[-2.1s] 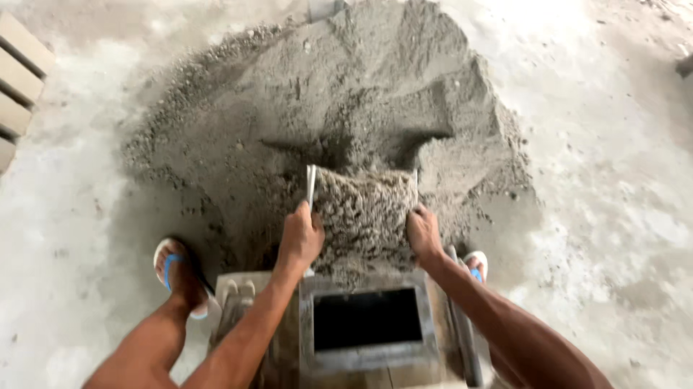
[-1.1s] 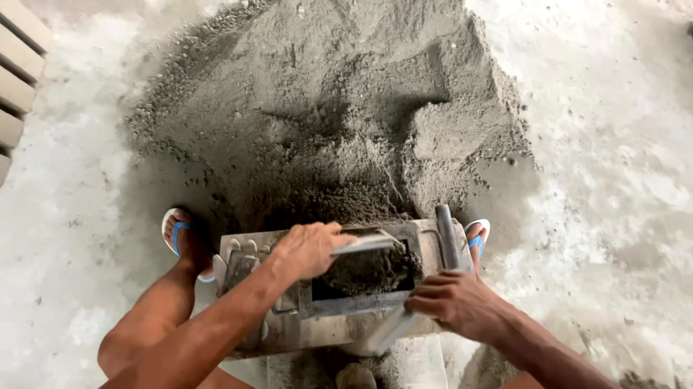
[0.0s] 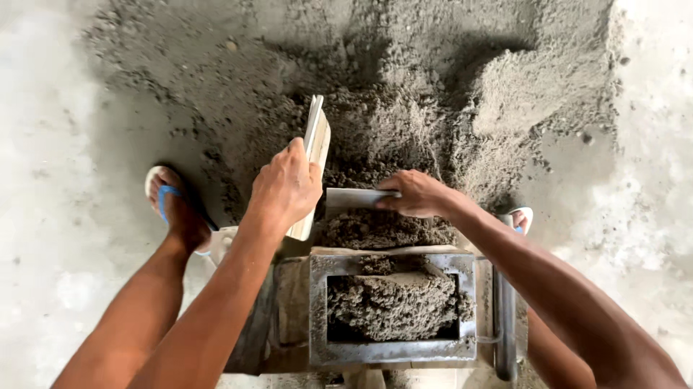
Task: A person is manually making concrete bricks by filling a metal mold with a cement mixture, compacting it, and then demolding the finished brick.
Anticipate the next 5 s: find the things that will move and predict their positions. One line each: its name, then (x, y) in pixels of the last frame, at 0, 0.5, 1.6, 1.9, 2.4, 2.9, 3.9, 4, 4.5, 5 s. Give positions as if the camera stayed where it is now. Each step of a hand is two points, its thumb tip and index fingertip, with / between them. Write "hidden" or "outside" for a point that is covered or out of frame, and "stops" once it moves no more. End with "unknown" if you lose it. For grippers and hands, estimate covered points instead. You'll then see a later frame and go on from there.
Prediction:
stained metal scraper plate: (312, 162) (321, 234) (421, 267) (353, 127) (330, 127) (305, 148) (346, 265) (347, 259) (421, 294) (273, 226)
gray metal scraper plate: (363, 200) (372, 257) (389, 323) (418, 192) (409, 202) (366, 202) (423, 263) (423, 258) (385, 317) (524, 284)
left hand: (307, 170)/(300, 153) (328, 286)/(313, 259) (366, 271)/(400, 247) (334, 161)/(338, 141) (315, 158)/(318, 141) (298, 173)/(291, 152) (355, 322)/(335, 280) (361, 325)/(340, 284) (383, 300)/(418, 274) (263, 253)/(260, 248)
right hand: (383, 205)/(385, 205) (417, 266)/(389, 253) (438, 324)/(426, 306) (446, 202)/(435, 193) (426, 196)/(419, 193) (390, 202)/(389, 201) (450, 319)/(437, 271) (442, 328)/(434, 282) (435, 320)/(423, 305) (506, 303)/(515, 296)

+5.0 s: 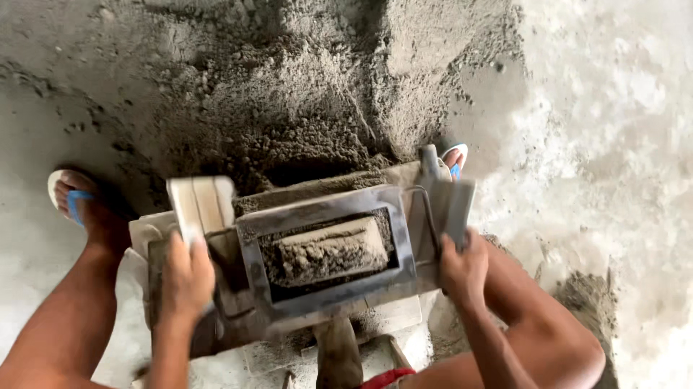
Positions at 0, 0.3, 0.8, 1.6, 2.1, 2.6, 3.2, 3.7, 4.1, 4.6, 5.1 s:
stained metal scraper plate: (200, 211) (267, 103) (246, 119) (210, 212) (262, 213) (269, 223) (176, 271) (281, 95) (291, 122) stops
gray metal scraper plate: (457, 214) (370, 133) (369, 154) (297, 182) (325, 243) (404, 218) (476, 244) (374, 94) (363, 103) stops
left hand: (194, 239)/(193, 236) (237, 129)/(236, 119) (227, 122)/(223, 113) (215, 237)/(197, 214) (266, 268)/(256, 238) (277, 276)/(265, 234) (186, 302)/(179, 278) (266, 127)/(261, 114) (221, 142)/(205, 158) (124, 377)/(91, 376) outside
right hand: (444, 234)/(452, 227) (394, 131)/(390, 129) (381, 139)/(375, 139) (325, 183)/(304, 171) (380, 243)/(338, 234) (429, 272)/(408, 242) (477, 260)/(482, 281) (388, 117)/(390, 89) (320, 120)/(338, 139) outside outside

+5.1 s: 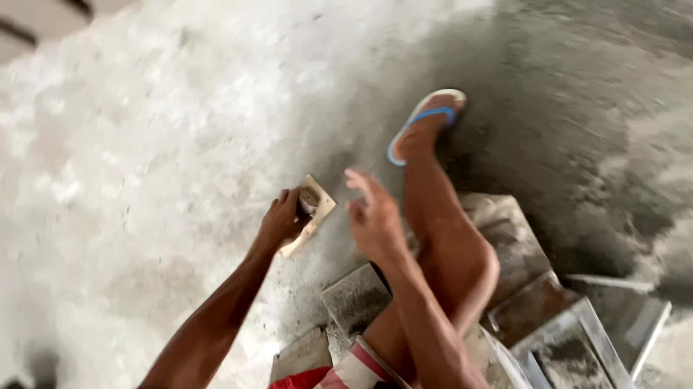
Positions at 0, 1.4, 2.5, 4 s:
wooden press block with handle: (305, 215) outside outside outside
left hand: (312, 225)/(302, 199) outside (532, 360)/(589, 331) outside/(602, 385)
right hand: (358, 205)/(352, 181) outside outside outside

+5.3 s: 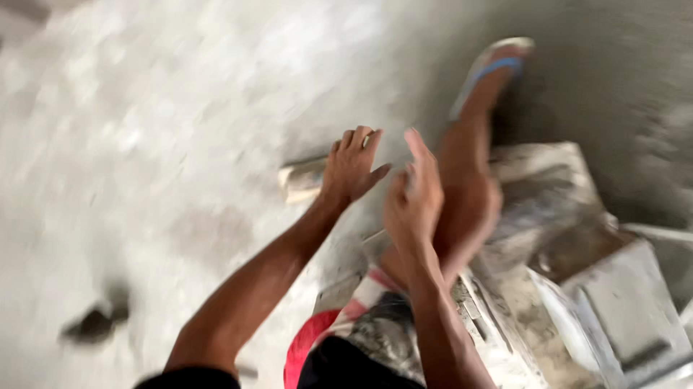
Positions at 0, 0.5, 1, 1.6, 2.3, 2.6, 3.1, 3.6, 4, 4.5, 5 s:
wide metal smoothing plate: hidden hidden outside outside (679, 378) outside outside outside outside outside outside
left hand: (387, 173)/(381, 138) (596, 330)/(619, 299) outside outside outside outside outside outside outside outside outside
right hand: (410, 176)/(414, 139) (660, 312)/outside outside outside (652, 368)/(657, 376) (622, 382)/outside outside outside outside outside (613, 388)/outside

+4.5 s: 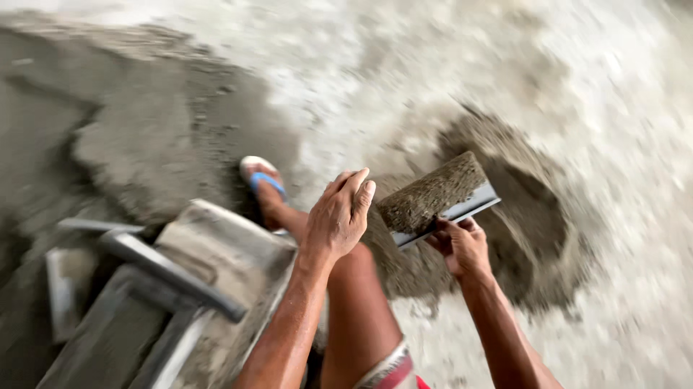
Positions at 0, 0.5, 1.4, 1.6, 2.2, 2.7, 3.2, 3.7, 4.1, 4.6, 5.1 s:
wide metal smoothing plate: (439, 201) (162, 295) (85, 381) (97, 349) (75, 300) (122, 317) outside (94, 356) (115, 265) (126, 302) (135, 322)
left hand: (369, 183)/(366, 169) (22, 388)/(15, 362) outside outside/(33, 383) outside/(41, 380) outside outside outside/(34, 384) outside/(37, 384) outside/(35, 385) outside/(39, 385)
right hand: (435, 220)/(449, 220) (205, 297)/(210, 279) (101, 371)/(103, 309) (115, 332)/(121, 267) (119, 278)/(130, 256) (147, 307)/(179, 275) outside/(94, 370) (114, 342)/(128, 273) (157, 261)/(170, 222) (167, 288)/(197, 262) (166, 309)/(185, 266)

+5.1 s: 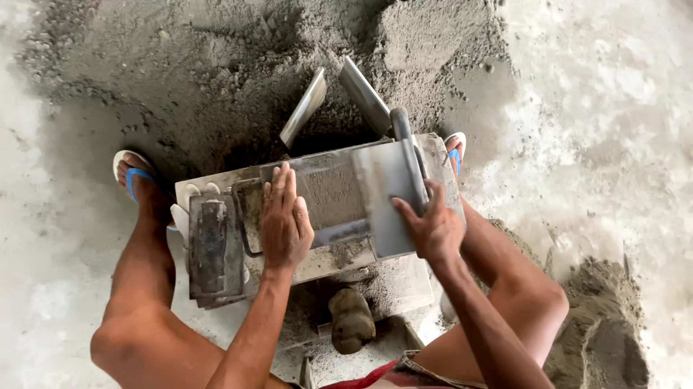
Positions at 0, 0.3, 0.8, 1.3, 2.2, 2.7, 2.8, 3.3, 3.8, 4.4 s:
wide metal smoothing plate: (392, 199) (404, 143) (409, 191) (338, 203) (555, 371) (466, 374) (495, 379) outside outside outside
left hand: (300, 199)/(294, 170) (303, 204)/(297, 176) (302, 196)/(289, 169) (245, 178)/(273, 143) (579, 344)/(582, 333) (549, 351)/(546, 343) (549, 356)/(543, 348) (551, 386)/(546, 372) (544, 370)/(532, 370) (549, 375)/(536, 371)
right hand: (390, 203)/(422, 187) (414, 158)/(433, 157) (415, 202)/(427, 187) (359, 213)/(362, 212) outside/(556, 378) outside/(475, 376) outside/(497, 381) outside outside outside

